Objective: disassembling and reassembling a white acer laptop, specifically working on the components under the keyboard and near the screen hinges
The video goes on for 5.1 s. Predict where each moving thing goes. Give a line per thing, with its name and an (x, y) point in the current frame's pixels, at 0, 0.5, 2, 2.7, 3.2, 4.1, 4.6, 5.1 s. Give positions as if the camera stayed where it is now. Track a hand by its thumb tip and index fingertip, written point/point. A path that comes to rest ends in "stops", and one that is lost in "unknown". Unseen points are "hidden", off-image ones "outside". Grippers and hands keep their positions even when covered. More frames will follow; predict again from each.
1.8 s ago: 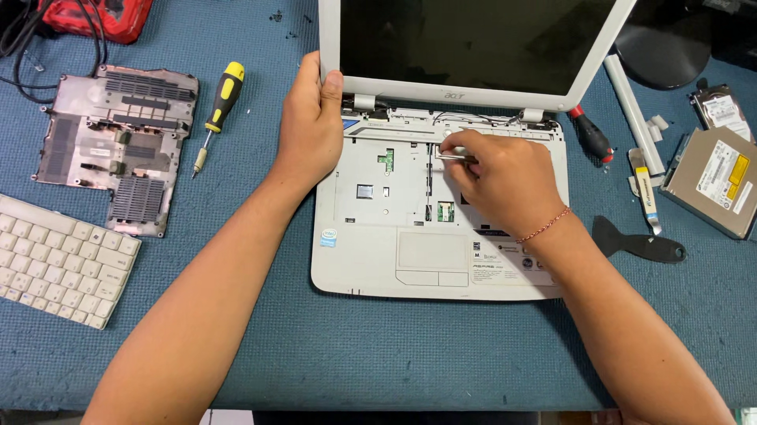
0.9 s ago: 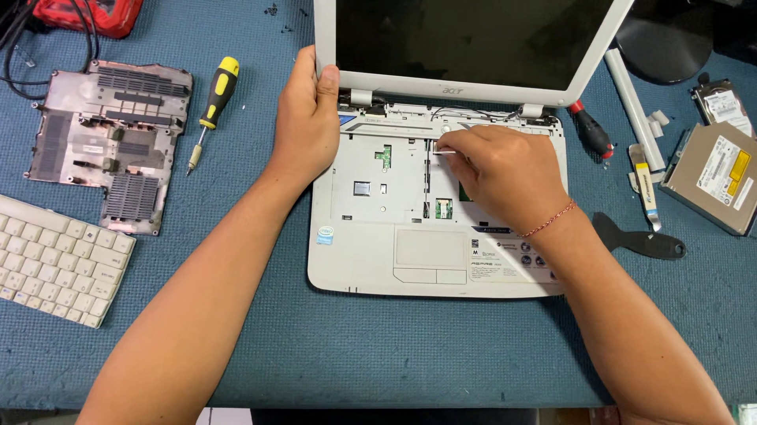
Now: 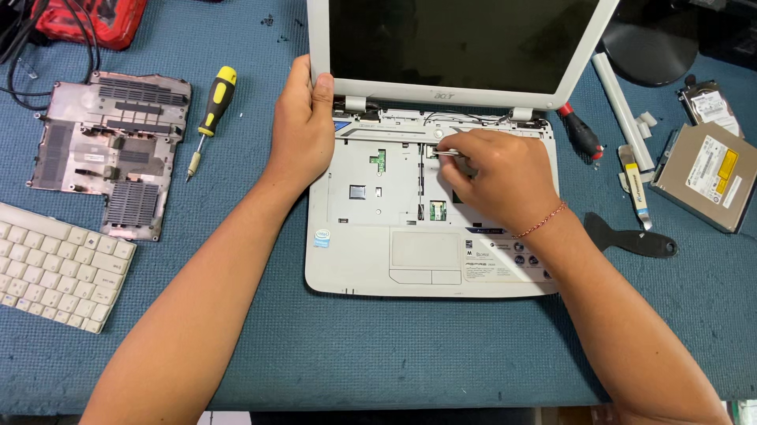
metal tweezers: (457, 153) (471, 139) (498, 158) (503, 160) (496, 145) (483, 120) (479, 128) (487, 123)
right hand: (451, 156)/(443, 153) (470, 143)/(469, 140) (461, 152)/(454, 160) (473, 154)/(461, 164) (478, 131)/(464, 120) (451, 136)/(446, 140) (449, 142)/(448, 148) (456, 133)/(450, 143)

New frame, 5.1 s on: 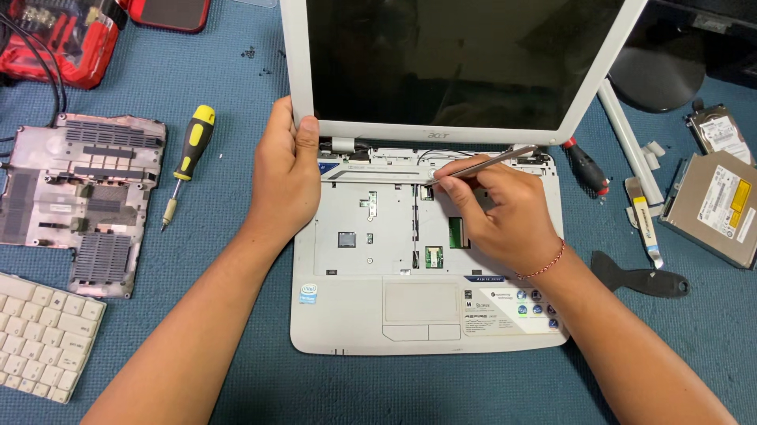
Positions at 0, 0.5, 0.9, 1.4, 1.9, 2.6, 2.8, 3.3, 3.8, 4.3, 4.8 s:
metal tweezers: (480, 165) (503, 163) (489, 167) (492, 165) (491, 167) (490, 170) (491, 196) (476, 249) (471, 253) stops
right hand: (447, 176)/(441, 185) (460, 176)/(454, 174) (454, 177)/(447, 182) (455, 175)/(445, 182) (453, 179)/(444, 185) (453, 179)/(446, 183) (447, 193)/(444, 195) (450, 221)/(445, 222) (450, 227)/(446, 227) (451, 226)/(444, 225) (449, 227)/(448, 230)

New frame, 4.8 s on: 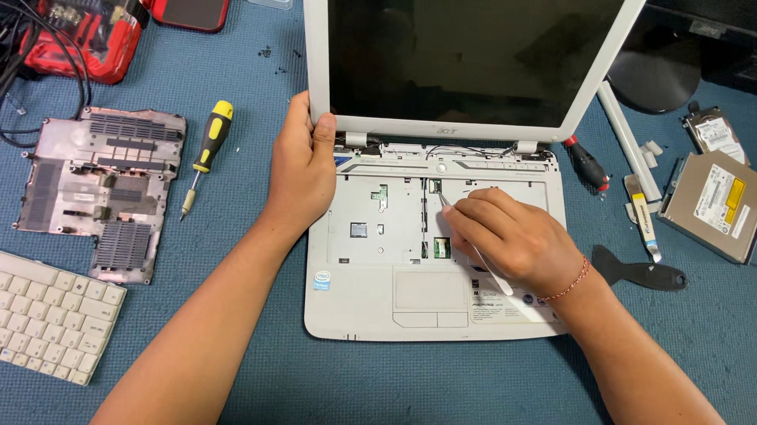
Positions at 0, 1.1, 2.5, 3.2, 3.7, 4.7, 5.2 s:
metal tweezers: (475, 246) (474, 244) (498, 228) (505, 182) stops
right hand: (458, 219)/(457, 222) (457, 215)/(454, 217) (461, 216)/(451, 209) (462, 183)/(460, 192) (463, 181)/(460, 192) (464, 172)/(455, 185) (458, 176)/(452, 187)

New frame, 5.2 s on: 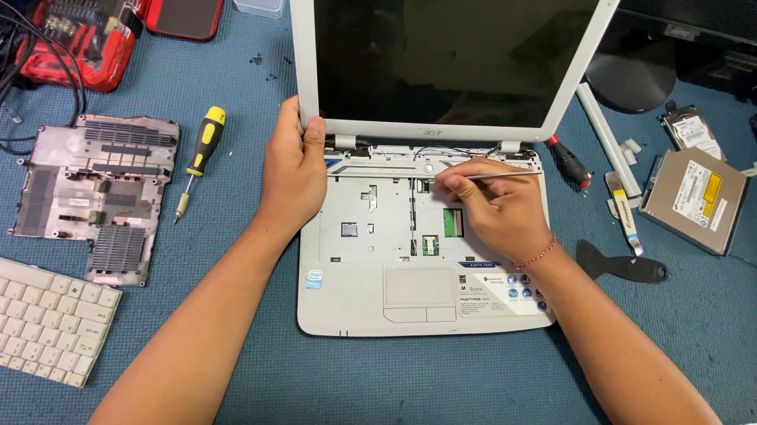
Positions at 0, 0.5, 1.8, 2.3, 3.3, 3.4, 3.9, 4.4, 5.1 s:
metal tweezers: (485, 176) (493, 170) (500, 209) (566, 236) (683, 222) (643, 197) (598, 183) (670, 168) (611, 144)
left hand: (311, 118)/(321, 104) (310, 119)/(319, 102) (385, 229)/(361, 181) (411, 217)/(383, 168) (362, 170)/(354, 169) (360, 176)/(353, 177) (354, 186)/(354, 162) (357, 182)/(349, 157) (356, 183)/(351, 154)
right hand: (443, 174)/(437, 186) (450, 168)/(440, 183) (461, 178)/(457, 181) (503, 179)/(495, 173) (611, 150)/(587, 139) (582, 140)/(577, 152) (525, 161)/(568, 157) (608, 141)/(609, 148) (573, 139)/(587, 114)

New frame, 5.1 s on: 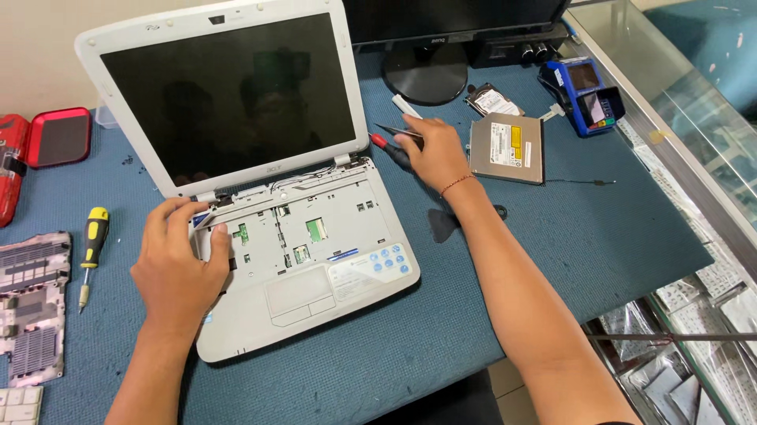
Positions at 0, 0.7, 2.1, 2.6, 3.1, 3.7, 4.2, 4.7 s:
metal tweezers: (405, 133) (387, 158) stops
long white plastic hinge cover strip: (421, 120) (436, 122) (250, 183) (266, 174) (237, 156) (240, 174) (262, 183) (270, 179)
left hand: (215, 227)/(203, 206) (221, 224)/(203, 210) (227, 204)/(216, 185) (226, 200)/(221, 193) (259, 214)/(255, 198) (193, 199)/(195, 198) (200, 198)/(208, 189) (208, 201)/(217, 194)
right hand: (398, 138)/(402, 117) (439, 133)/(443, 127) (292, 176)/(284, 168) (278, 204)/(271, 163) (261, 202)/(255, 182) (322, 113)/(283, 135) (324, 173)/(314, 164) (333, 167)/(331, 165)

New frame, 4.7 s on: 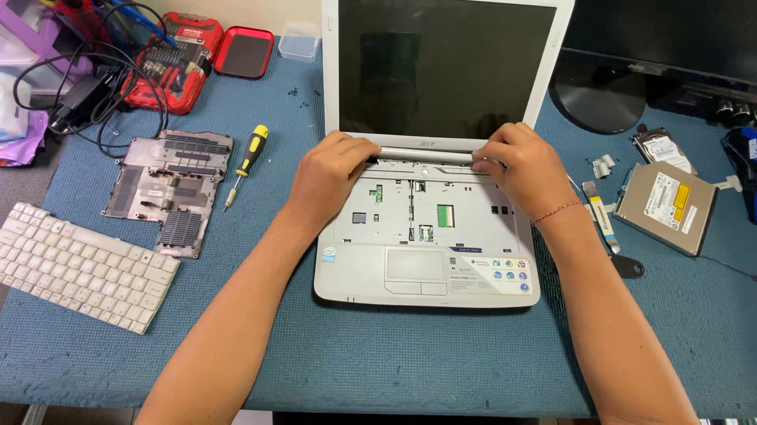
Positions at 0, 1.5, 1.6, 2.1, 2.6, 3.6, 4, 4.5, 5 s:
left hand: (364, 155)/(377, 152) (367, 150)/(375, 147) (368, 150)/(375, 150) (371, 152)/(372, 149) stops
right hand: (479, 162)/(480, 160) (477, 154)/(478, 153) (480, 152)/(478, 154) (478, 158)/(478, 155) (480, 157)/(481, 158) (495, 154)/(495, 146) (490, 158)/(488, 154) (480, 160)/(489, 147) (485, 158)/(495, 150)

